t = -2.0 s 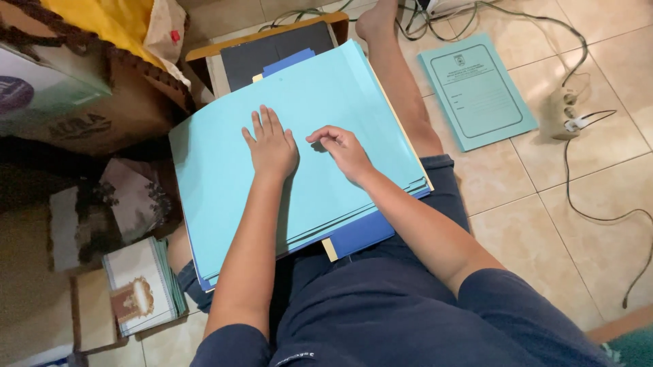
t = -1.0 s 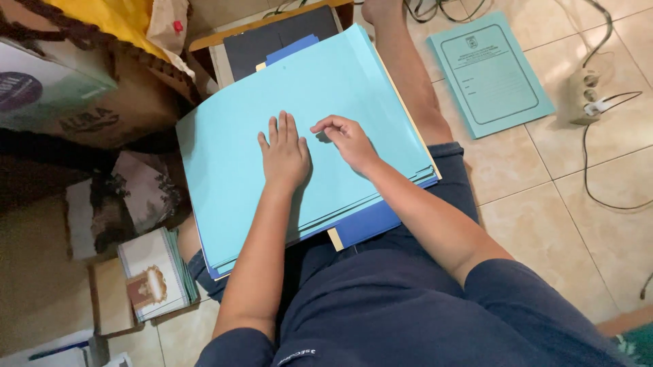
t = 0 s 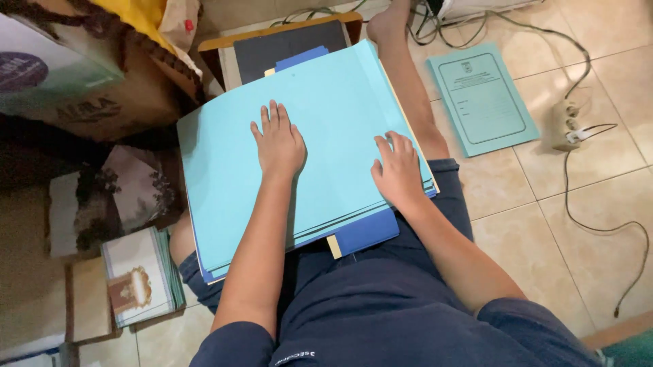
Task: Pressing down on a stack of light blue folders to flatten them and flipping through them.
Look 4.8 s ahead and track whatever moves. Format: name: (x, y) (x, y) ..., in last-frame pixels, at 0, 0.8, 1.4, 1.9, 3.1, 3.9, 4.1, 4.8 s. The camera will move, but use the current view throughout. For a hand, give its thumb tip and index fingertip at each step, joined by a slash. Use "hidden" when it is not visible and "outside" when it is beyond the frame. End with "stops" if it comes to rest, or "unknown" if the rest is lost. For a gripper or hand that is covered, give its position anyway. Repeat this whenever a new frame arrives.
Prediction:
left hand: (292, 128)/(281, 108) (291, 127)/(280, 108) (298, 128)/(282, 108) (314, 129)/(283, 109) (304, 129)/(275, 108) (306, 128)/(277, 109) (306, 126)/(279, 108) (293, 128)/(274, 109)
right hand: (379, 160)/(377, 140) (381, 160)/(396, 133) (407, 152)/(400, 125) (363, 152)/(371, 123) (336, 82)/(347, 52) (331, 90)/(348, 63) (300, 104)/(311, 73) (305, 135)/(319, 101)

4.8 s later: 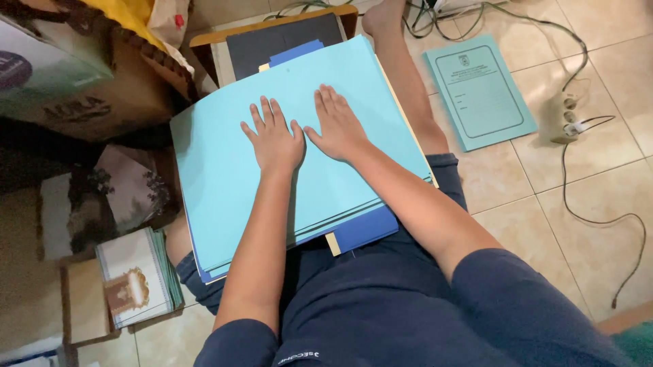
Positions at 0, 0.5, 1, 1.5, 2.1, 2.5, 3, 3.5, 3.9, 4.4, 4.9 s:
left hand: (293, 123)/(273, 104) (294, 121)/(268, 101) (285, 122)/(267, 103) (282, 121)/(269, 102) (279, 125)/(267, 102) (279, 125)/(265, 102) (275, 122)/(266, 102) (315, 139)/(300, 117) (301, 107)/(281, 87) (295, 121)/(278, 102) (295, 120)/(278, 100)
right hand: (305, 129)/(319, 94) (351, 86)/(371, 58) (296, 117)/(297, 83) (346, 115)/(359, 85) (326, 74)/(342, 45) (335, 126)/(345, 95) (296, 79)/(302, 50) (350, 98)/(366, 72) (351, 98)/(366, 72) (350, 101)/(363, 76) (364, 136)/(371, 106)

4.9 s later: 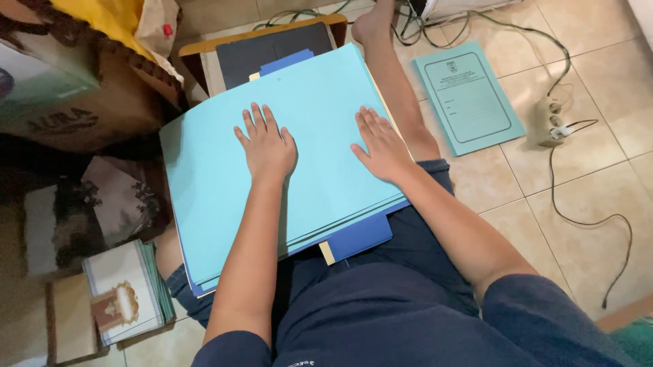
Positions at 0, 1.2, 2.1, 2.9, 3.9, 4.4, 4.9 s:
left hand: (283, 130)/(266, 110) (255, 124)/(249, 108) (293, 136)/(274, 114) (249, 130)/(249, 111) (300, 140)/(274, 119) (282, 130)/(265, 109) (281, 130)/(263, 112)
right hand: (352, 145)/(358, 116) (270, 129)/(259, 103) (331, 102)/(349, 73) (282, 166)/(268, 135) (330, 97)/(341, 70) (333, 103)/(344, 75) (334, 127)/(344, 96)

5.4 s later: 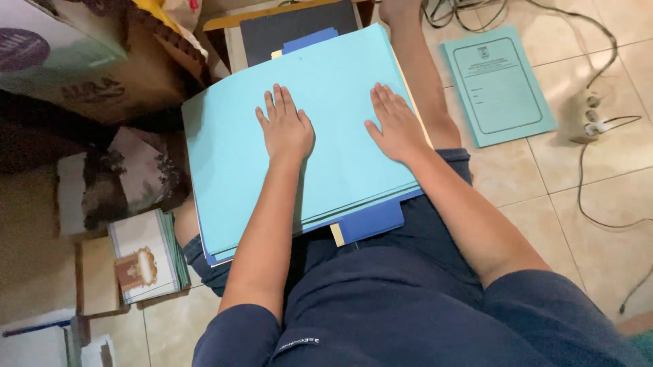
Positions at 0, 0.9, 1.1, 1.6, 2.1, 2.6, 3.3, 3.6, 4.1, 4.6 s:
light blue folder with printed cover: (499, 86) (499, 86) (499, 86) (499, 86) (499, 86) (499, 86) (503, 85) (504, 82) (505, 73) (390, 71)
left hand: (300, 113)/(284, 93) (290, 86)/(274, 68) (292, 93)/(276, 75) (305, 125)/(291, 104) (312, 131)/(298, 107) (299, 100)/(282, 82) (298, 100)/(285, 82) (298, 101)/(284, 82) (298, 102)/(285, 83) (304, 101)/(314, 97)
right hand: (366, 122)/(373, 91) (348, 109)/(362, 79) (349, 115)/(363, 86) (349, 110)/(362, 82) (353, 112)/(366, 82) (383, 166)/(397, 130) (468, 138)/(485, 137) (480, 135)/(490, 133) (513, 105)/(514, 104) (373, 149)/(352, 143)

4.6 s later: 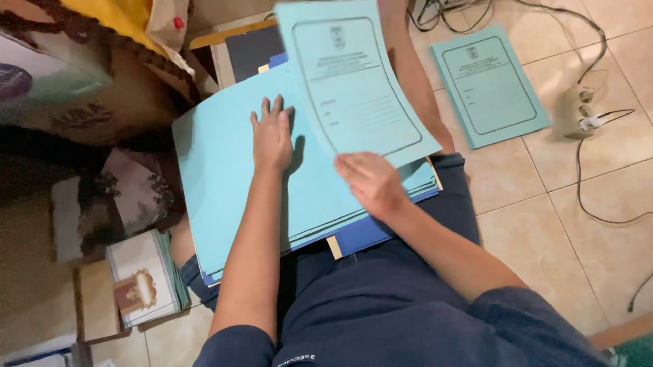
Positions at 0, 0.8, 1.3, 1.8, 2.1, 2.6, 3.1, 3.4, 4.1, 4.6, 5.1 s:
light blue folder with printed cover: (355, 87) (320, 105) (335, 124) (326, 132) (328, 131) (336, 131) (335, 131) (318, 125) (301, 155) stops
left hand: (283, 116)/(295, 110) (277, 130)/(248, 101) (281, 143)/(270, 122) (287, 144)/(269, 122) (288, 145)/(270, 122) (298, 145)/(278, 123) (297, 146)/(277, 122) (278, 144)/(276, 121) (230, 176)/(206, 154) (280, 137)/(267, 114) (282, 107)/(267, 88)
right hand: (347, 164)/(327, 159) (380, 141)/(384, 115) (394, 139)/(400, 110) (385, 147)/(389, 117) (387, 147)/(390, 115) (395, 146)/(401, 121) (383, 149)/(390, 122) (375, 129)/(350, 114) (313, 164)/(290, 149) (306, 163)/(301, 135) (320, 168)/(320, 137)

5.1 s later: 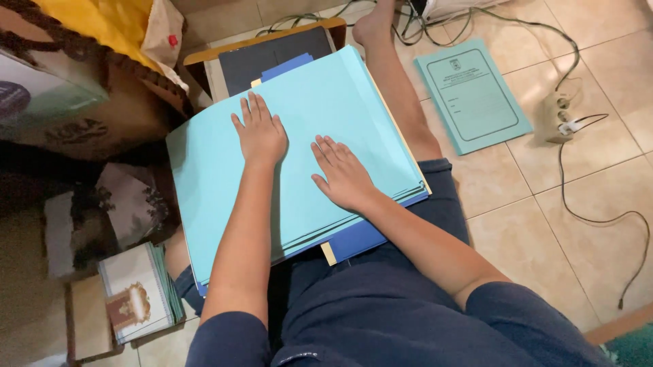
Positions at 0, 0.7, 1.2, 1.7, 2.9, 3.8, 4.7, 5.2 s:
left hand: (274, 117)/(259, 100) (274, 115)/(260, 97) (277, 138)/(267, 119) (280, 137)/(269, 118) (278, 138)/(267, 119) (295, 140)/(272, 120) (288, 140)/(264, 121) (285, 139)/(261, 117)
right hand: (313, 175)/(312, 145) (314, 176)/(314, 145) (325, 163)/(327, 136) (380, 166)/(379, 138) (377, 167)/(393, 136) (351, 152)/(367, 123) (353, 154)/(358, 122) (320, 77)/(326, 51)

